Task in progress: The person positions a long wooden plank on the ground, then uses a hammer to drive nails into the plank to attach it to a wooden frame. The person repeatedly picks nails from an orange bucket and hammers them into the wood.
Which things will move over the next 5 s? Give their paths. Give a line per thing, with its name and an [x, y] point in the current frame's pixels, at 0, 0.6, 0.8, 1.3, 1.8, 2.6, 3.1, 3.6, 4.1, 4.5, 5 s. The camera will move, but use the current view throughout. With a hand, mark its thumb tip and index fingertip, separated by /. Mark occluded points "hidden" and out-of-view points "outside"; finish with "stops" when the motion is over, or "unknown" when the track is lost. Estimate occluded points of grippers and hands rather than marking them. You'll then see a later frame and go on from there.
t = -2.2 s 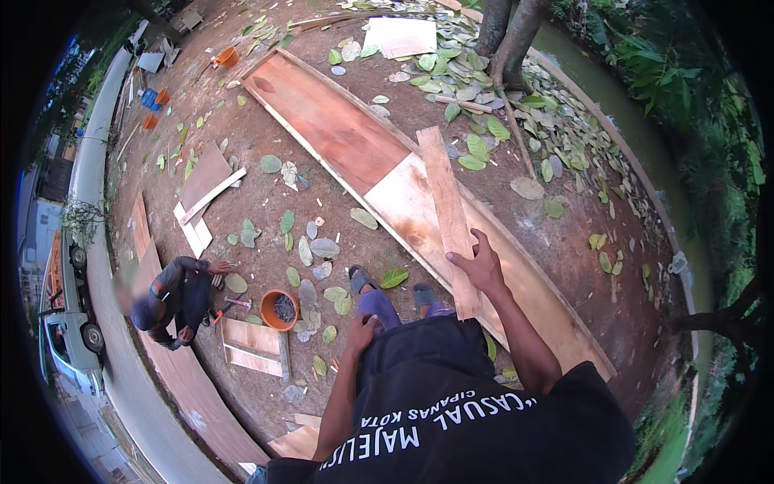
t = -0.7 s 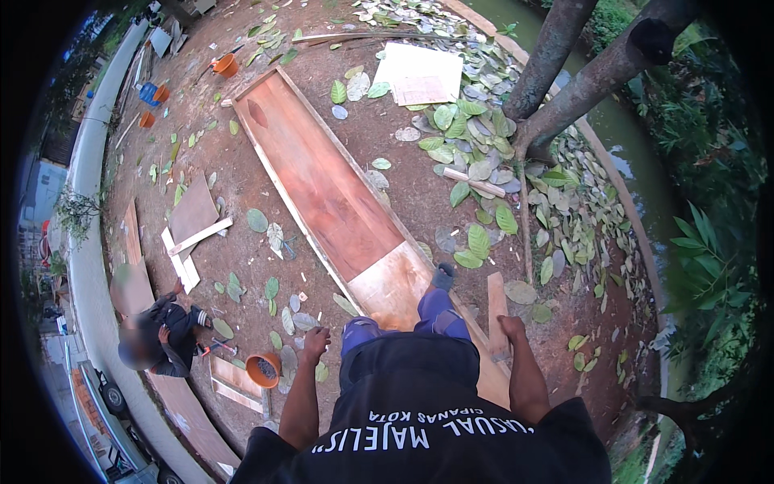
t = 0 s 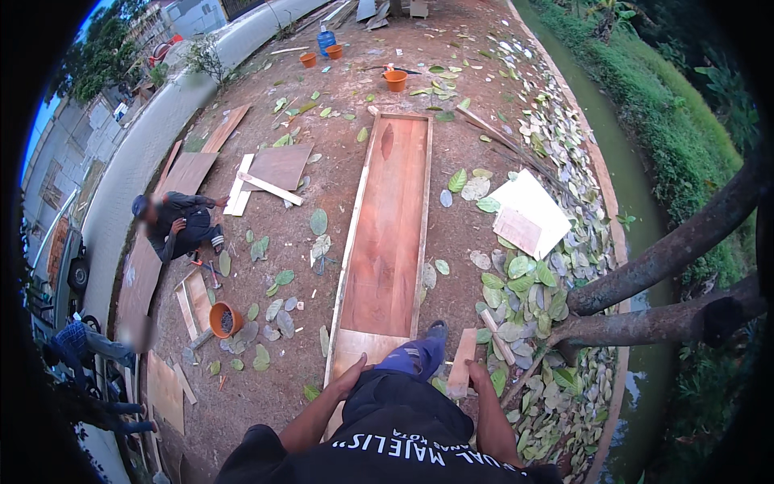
short wooden plank: [462, 361] [515, 307] [499, 287] [457, 240] [450, 237] [400, 309] [419, 344] [410, 365] [420, 387] [425, 378] [440, 380]
left hand: [369, 358]/[384, 372] [403, 320]/[403, 326] [359, 362]/[366, 368] [443, 318]/[436, 321] [444, 347]/[445, 347] [416, 338]/[400, 350] [425, 342]/[414, 343] [424, 385]/[417, 396] [444, 400]/[440, 409] [446, 390]/[439, 400] [462, 387]/[448, 399]
right hand: [464, 362]/[462, 367] [531, 311]/[539, 310] [534, 302]/[537, 303] [470, 237]/[473, 236] [459, 233]/[463, 229] [421, 287]/[416, 277] [429, 312]/[409, 309] [415, 117]/[417, 99] [466, 285]/[472, 287] [462, 265]/[464, 267] [477, 288]/[481, 285]

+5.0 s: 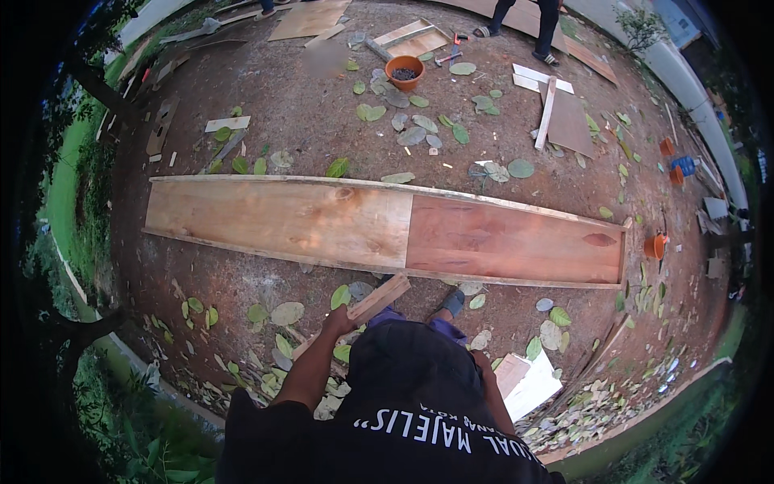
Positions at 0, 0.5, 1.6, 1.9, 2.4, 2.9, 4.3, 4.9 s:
short wooden plank: [365, 307] [347, 323] [334, 332] [333, 321] [331, 305] [340, 306] [481, 285] [527, 282]
left hand: [357, 330]/[344, 315] [344, 346]/[329, 332] [336, 338]/[328, 331] [330, 328]/[319, 319] [332, 314]/[324, 309] [335, 318]/[325, 309] [453, 299]/[441, 283] [505, 286]/[494, 278]
right hand: [463, 346]/[464, 349] [466, 353]/[464, 359] [468, 343]/[469, 354] [467, 353]/[469, 361] [460, 357]/[459, 365] [458, 354]/[459, 363] [493, 390]/[486, 393] [530, 373]/[525, 374]

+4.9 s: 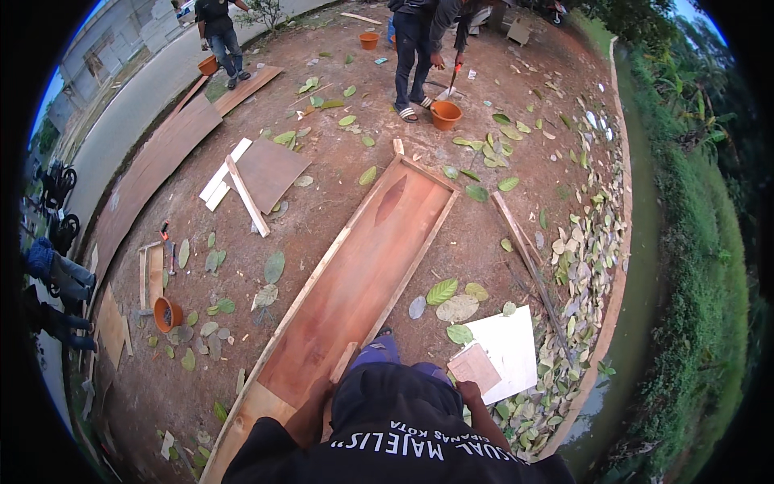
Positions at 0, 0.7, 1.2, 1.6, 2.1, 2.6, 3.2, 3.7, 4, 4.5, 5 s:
short wooden plank: [341, 368] [378, 266] [346, 237] [346, 243] stops
pointed wood offcut: [398, 146] [398, 146] [398, 146] [398, 146] [398, 146] [398, 146] [398, 146] [398, 146] [391, 144] [394, 138] [415, 167]
orange bucket of nails: [445, 115] [445, 115] [445, 115] [445, 115] [445, 115] [445, 115] [445, 115] [445, 115] [442, 112] [406, 108] [362, 133]
left hand: [338, 385]/[328, 388] [381, 282]/[369, 279] [353, 248]/[342, 243] [428, 307]/[416, 311] [401, 283]/[393, 291] [396, 221]/[408, 224] [392, 225]/[388, 235] [391, 157]/[385, 160] [396, 156]/[385, 157] [399, 141]/[388, 148] [411, 170]/[414, 184]
right hand: [452, 387]/[454, 387] [460, 292]/[467, 280] [471, 265]/[474, 254] [466, 279]/[472, 272] [452, 289]/[459, 283] [450, 246]/[459, 248] [441, 157]/[447, 162] [444, 115]/[447, 107] [442, 109]/[446, 111] [411, 94]/[413, 99] [360, 118]/[362, 122]

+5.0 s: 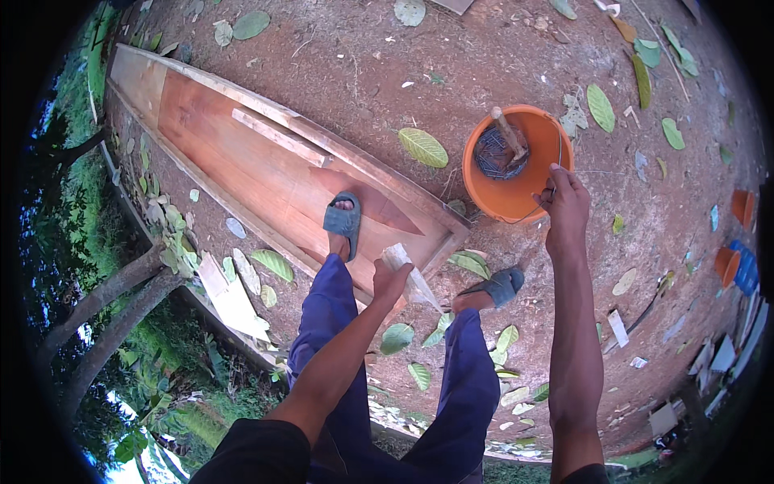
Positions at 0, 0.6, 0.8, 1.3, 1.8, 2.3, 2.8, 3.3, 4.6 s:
pointed wood offcut: [411, 277] [300, 223] [271, 216] [280, 142] [370, 134] [362, 92] [397, 75] [414, 20] [414, 20]
orange bucket of nails: [518, 163] [454, 132] stops
left hand: [411, 266]/[389, 263] [292, 210]/[300, 214] [261, 202]/[275, 209] [260, 151]/[280, 161] [280, 168]/[285, 186] [261, 123]/[263, 142] outside/[289, 5] [240, 33]/[248, 43] [208, 40]/[209, 39]
right hand: [554, 168]/[544, 170] [409, 163]/[428, 130] [304, 186]/[323, 165] [273, 162]/[307, 166] [360, 153]/[384, 158] [358, 114]/[364, 122] [387, 99]/[380, 105] [360, 101]/[362, 114] [442, 123]/[444, 140]

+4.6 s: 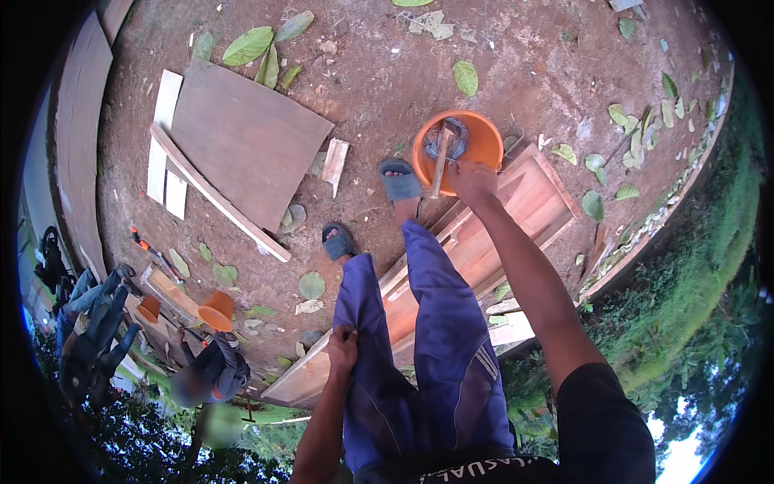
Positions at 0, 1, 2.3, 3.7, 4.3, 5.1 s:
wooden-handled hatchet hammer: [441, 160] [441, 210] [390, 422] [476, 255] [467, 256] [472, 254]
steel nail: hidden hidden hidden hidden [462, 121] [444, 235]
left hand: [355, 333]/[352, 332] [295, 342]/[293, 343] [308, 387]/[297, 384] [426, 130]/[431, 128] [455, 130]/[454, 124] [438, 240]/[437, 235]
right hand: [453, 167]/[463, 163] [444, 239]/[447, 236] [380, 451]/[384, 448] [465, 259]/[459, 261] [451, 270]/[444, 266] [462, 260]/[457, 263]

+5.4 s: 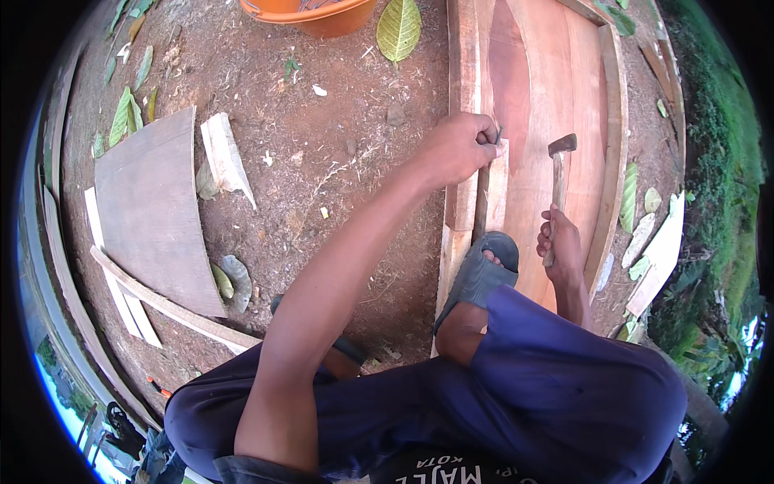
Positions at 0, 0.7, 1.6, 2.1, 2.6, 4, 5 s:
wooden-handled hatchet hammer: [558, 194] [547, 221] [516, 219] [519, 213] [519, 222] [614, 141] [517, 228]
steel nail: [498, 137] [485, 210] [480, 206] [481, 203] [481, 201] [470, 199] [478, 214]
left hand: [498, 153]/[491, 154] [472, 211]/[476, 201] [463, 204]/[463, 199] [460, 204]/[461, 198] [461, 203]/[460, 197] [454, 200]/[450, 195] [440, 114]/[426, 105]
right hand: [554, 207]/[544, 217] [541, 276]/[532, 284] [530, 283]/[533, 286] [537, 269]/[540, 280] [546, 261]/[553, 277] [599, 205]/[588, 234] [538, 270]/[550, 277]

